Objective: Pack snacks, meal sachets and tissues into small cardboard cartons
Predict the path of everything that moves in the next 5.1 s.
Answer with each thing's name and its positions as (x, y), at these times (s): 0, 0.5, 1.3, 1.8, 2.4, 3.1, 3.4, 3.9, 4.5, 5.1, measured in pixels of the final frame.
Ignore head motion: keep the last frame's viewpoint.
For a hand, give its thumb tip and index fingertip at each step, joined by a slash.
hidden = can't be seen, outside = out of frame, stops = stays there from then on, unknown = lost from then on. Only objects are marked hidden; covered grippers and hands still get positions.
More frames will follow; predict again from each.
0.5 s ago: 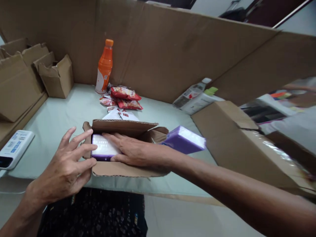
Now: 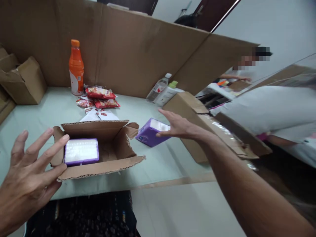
small cardboard carton: (99, 150) (99, 149) (98, 151) (96, 148) (99, 145) (98, 144) (97, 147) (95, 155) (171, 118) (172, 103)
purple tissue pack: (153, 132) (139, 138) (108, 148) (111, 147) (111, 147) (111, 147) hidden hidden hidden hidden
left hand: (58, 167)/(67, 169) (60, 167)/(65, 170) (59, 169)/(64, 173) (58, 171)/(65, 158) (68, 162)/(63, 142) (72, 155)/(67, 132) (72, 156)/(79, 139) (73, 161)/(82, 146) (106, 161)/(110, 153) (98, 157)/(103, 152)

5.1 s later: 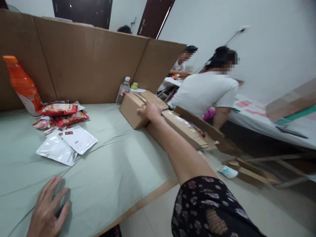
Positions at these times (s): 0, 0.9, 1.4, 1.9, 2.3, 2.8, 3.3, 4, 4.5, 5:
small cardboard carton: (135, 110) (132, 117) stops
small cardboard carton: outside outside outside outside outside (21, 177) (33, 172) (11, 205) (24, 196) (20, 192)
red snack bag: (59, 109) (59, 109) (59, 109) (59, 109) (59, 109) (59, 109) (62, 102) outside (11, 186) (18, 205)
white meal sachet: (79, 140) (79, 140) (79, 140) (70, 144) (79, 142) (87, 137) stops
white meal sachet: (56, 149) (56, 149) (56, 149) (56, 149) (57, 151) (75, 152) (75, 152) hidden hidden hidden
left hand: (63, 199)/(68, 191) outside outside outside outside outside outside outside outside outside/(0, 205)
right hand: (136, 106)/(140, 106) (80, 161)/(81, 150) (80, 159)/(80, 149) (73, 163)/(75, 149) (71, 157)/(69, 150) (86, 134)/(83, 128) (74, 109)/(74, 112) (37, 174)/(41, 182) (55, 162)/(52, 169) (47, 189)/(43, 195)

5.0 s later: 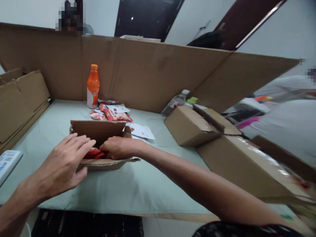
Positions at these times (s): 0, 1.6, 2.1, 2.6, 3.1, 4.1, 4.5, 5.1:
small cardboard carton: (101, 146) (101, 141) (106, 143) (100, 145) (86, 145) (97, 148) (105, 154) outside
red snack bag: (95, 154) (106, 154) (106, 154) (106, 154) (106, 154) hidden hidden hidden
white meal sachet: hidden hidden (130, 133) (103, 133) (100, 142) hidden hidden hidden
left hand: (81, 161)/(93, 148) (81, 164)/(94, 156) (82, 159)/(100, 151) (86, 166)/(99, 160) (80, 161)/(92, 155) (75, 150)/(83, 141) (75, 166)/(80, 145) (182, 161)/(194, 148)
right hand: (108, 154)/(104, 157) (117, 128)/(107, 130) (131, 137)/(131, 135) (117, 130)/(117, 140) (101, 133)/(95, 132) (117, 171)/(109, 141) (119, 169)/(111, 145) (242, 193)/(251, 179)

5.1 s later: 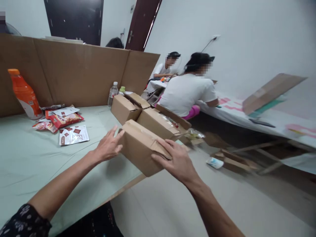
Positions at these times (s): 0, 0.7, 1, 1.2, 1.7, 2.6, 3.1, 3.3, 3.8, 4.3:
small cardboard carton: (144, 147) (120, 143) stops
small cardboard carton: outside outside outside outside outside (23, 170) (13, 180) (20, 186) (18, 188) (25, 189)
red snack bag: (65, 120) (65, 120) (65, 120) (65, 120) (65, 120) (62, 126) (13, 99) outside (15, 147) (3, 172)
left hand: (119, 146)/(124, 133) (75, 204)/(84, 188) (25, 205)/(35, 186) outside outside outside/(6, 212) outside/(8, 210) (1, 208)/(5, 204) (3, 215)/(6, 213) outside
right hand: (153, 152)/(156, 140) (114, 155)/(113, 145) (83, 150)/(82, 143) (81, 151)/(81, 145) (80, 150)/(79, 143) (68, 127)/(65, 125) (35, 106)/(42, 103) (20, 140)/(25, 137) (36, 142)/(36, 144) (41, 157)/(38, 162)

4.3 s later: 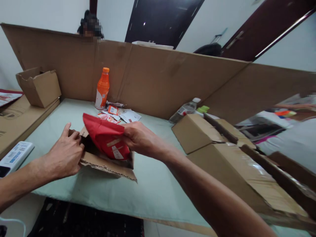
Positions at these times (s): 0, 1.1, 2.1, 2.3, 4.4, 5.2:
small cardboard carton: (106, 157) (112, 151) (113, 149) (110, 148) (109, 147) (111, 152)
red snack bag: (108, 137) (104, 151) (110, 158) stops
white meal sachet: (125, 133) (125, 133) hidden hidden (110, 155) (110, 155)
white meal sachet: (130, 117) (130, 117) (130, 117) (130, 117) (135, 137) (98, 148)
left hand: (79, 159)/(78, 152) (80, 151)/(92, 136) (86, 156)/(105, 158) (86, 161)/(102, 159) (85, 161)/(104, 164) (83, 164)/(97, 160)
right hand: (125, 139)/(127, 142) (106, 150)/(106, 152) unknown

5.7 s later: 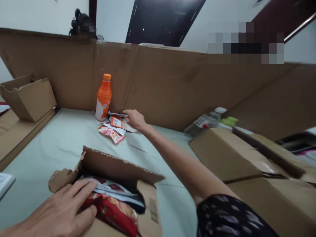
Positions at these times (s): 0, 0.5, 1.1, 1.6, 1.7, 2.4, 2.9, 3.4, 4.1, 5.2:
small cardboard carton: (114, 194) (116, 190) (120, 186) (118, 179) (116, 180) (109, 178) (146, 168) (195, 142) (196, 151) (196, 151)
small cardboard carton: (30, 98) (30, 98) (30, 98) (30, 98) (30, 98) (30, 98) hidden hidden (33, 102) (106, 194)
white meal sachet: (118, 115) (149, 93) (99, 172) (102, 188) (102, 188) hidden hidden hidden hidden hidden
right hand: (124, 116)/(121, 113) (141, 100)/(139, 101) (120, 182)/(118, 185) (142, 192)/(129, 184) (147, 202)/(136, 196) outside/(123, 185) (189, 205)/(190, 174) (219, 152)/(232, 144) (117, 199)/(113, 181) (129, 134)/(130, 129)

